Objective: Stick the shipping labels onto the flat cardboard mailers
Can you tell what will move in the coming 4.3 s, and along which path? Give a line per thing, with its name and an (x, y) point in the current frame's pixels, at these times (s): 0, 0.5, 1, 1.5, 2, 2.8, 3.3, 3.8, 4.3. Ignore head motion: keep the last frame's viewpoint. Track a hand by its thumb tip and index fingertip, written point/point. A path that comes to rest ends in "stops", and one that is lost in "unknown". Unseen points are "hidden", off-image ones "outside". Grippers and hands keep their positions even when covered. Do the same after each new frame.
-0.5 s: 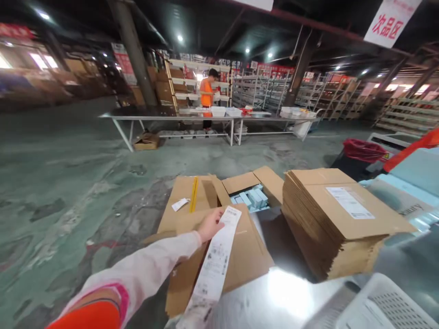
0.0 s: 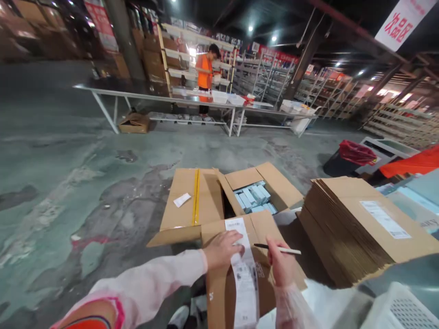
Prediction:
strip of white shipping labels: (244, 272) (236, 264) (236, 267) (236, 266) (235, 266) (236, 265) (236, 265) (237, 265) (238, 273)
pen: (278, 249) (259, 237) (256, 240) (255, 240) (255, 240) (260, 242) (257, 241) (258, 238) (262, 262)
right hand: (267, 237)/(270, 251) (247, 224)/(245, 234) (242, 228)/(241, 240) (242, 229)/(240, 236) (243, 230)/(241, 238) (246, 229)/(246, 241) (245, 230)/(242, 239) (247, 227)/(247, 241) (257, 241)/(258, 232)

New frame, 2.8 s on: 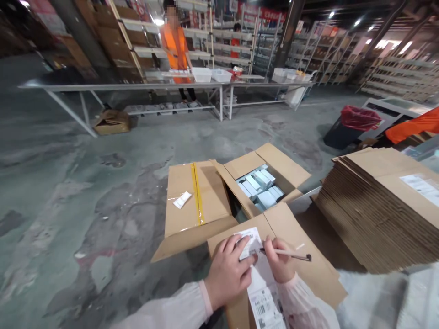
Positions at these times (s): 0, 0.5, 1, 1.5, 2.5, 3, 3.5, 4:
strip of white shipping labels: (261, 288) (261, 288) (262, 287) (265, 297) outside outside hidden hidden
pen: (286, 253) (281, 249) (283, 247) (296, 285) hidden hidden hidden hidden
left hand: (249, 267)/(257, 256) (249, 267)/(257, 258) (249, 267)/(257, 256) (249, 268)/(257, 259) outside unknown
right hand: (265, 238)/(266, 252) (263, 239)/(262, 248) (265, 235)/(268, 252) (284, 256)/(282, 241) unknown

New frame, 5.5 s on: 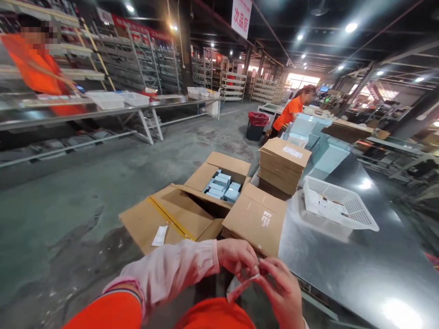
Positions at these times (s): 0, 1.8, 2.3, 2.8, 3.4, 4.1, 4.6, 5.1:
strip of white shipping labels: (241, 285) (231, 254) (249, 246) (259, 250) (274, 256) (242, 249) (235, 233) hidden
flat cardboard mailer: (255, 219) (255, 219) (266, 220) (324, 268) (324, 268) (324, 268) (324, 268) hidden
flat cardboard mailer: hidden hidden hidden (258, 220) (258, 220) (258, 220) (258, 220) (306, 247)
left hand: (255, 273)/(257, 272) (226, 236)/(231, 232) (246, 221)/(248, 216) unknown
right hand: (258, 273)/(256, 264) (242, 225)/(246, 211) unknown

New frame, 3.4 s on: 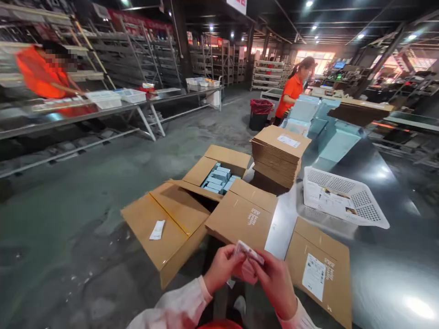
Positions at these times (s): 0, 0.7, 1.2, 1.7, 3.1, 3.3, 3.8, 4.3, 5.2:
strip of white shipping labels: (247, 261) (222, 249) (210, 233) hidden (207, 257) (212, 251) (230, 232) (241, 264) (221, 250)
flat cardboard mailer: (244, 216) (244, 216) (244, 216) (295, 247) (317, 265) (317, 265) (317, 265) hidden hidden
flat cardboard mailer: hidden hidden hidden (248, 222) (248, 222) (248, 222) (278, 232) (318, 266) (318, 266)
left hand: (246, 255)/(245, 259) (211, 282)/(219, 277) (214, 219)/(216, 221) unknown
right hand: (250, 259)/(248, 252) (243, 203)/(251, 202) (226, 245)/(226, 229) (316, 269)/(320, 266) (231, 215)/(239, 203) (217, 247)/(217, 228) (294, 257)/(303, 253) (241, 257)/(241, 246) (241, 205)/(249, 200)

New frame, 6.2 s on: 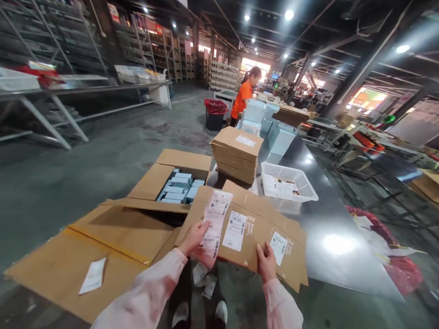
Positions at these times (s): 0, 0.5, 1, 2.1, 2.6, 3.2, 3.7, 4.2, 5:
strip of white shipping labels: (182, 247) (184, 245) (215, 266) (203, 236) (199, 225) (227, 256) (207, 255) (182, 263) (217, 234)
flat cardboard mailer: (244, 227) (280, 238) (275, 238) (275, 238) (275, 238) hidden hidden hidden hidden
flat cardboard mailer: (199, 215) (199, 215) (199, 215) (199, 215) (230, 224) (272, 236) (272, 236) (272, 236) hidden
flat cardboard mailer: hidden hidden hidden hidden hidden (210, 215) (210, 215) (210, 215) (276, 242)
right hand: (257, 245)/(262, 240) (291, 250)/(295, 248) (214, 255)/(215, 250) (200, 247)/(197, 230) unknown

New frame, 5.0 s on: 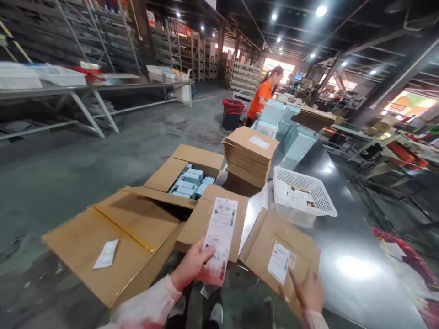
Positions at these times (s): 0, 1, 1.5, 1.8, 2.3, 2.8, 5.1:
strip of white shipping labels: (218, 239) (199, 263) (188, 245) (204, 228) (210, 254) (206, 255) (214, 231)
flat cardboard mailer: (283, 258) (276, 245) (276, 245) (276, 245) hidden hidden hidden
flat cardboard mailer: (213, 221) (213, 221) (213, 221) (222, 222) (281, 257) (281, 257) hidden
flat cardboard mailer: hidden hidden hidden hidden (214, 217) (214, 217) (281, 257)
left hand: (218, 246)/(221, 239) (187, 286)/(194, 277) (187, 227)/(189, 227) (198, 216)/(202, 214) (211, 254)/(212, 255) (208, 251)/(210, 240) (214, 234)/(217, 233)
right hand: (284, 262)/(292, 259) (218, 210)/(225, 204) unknown

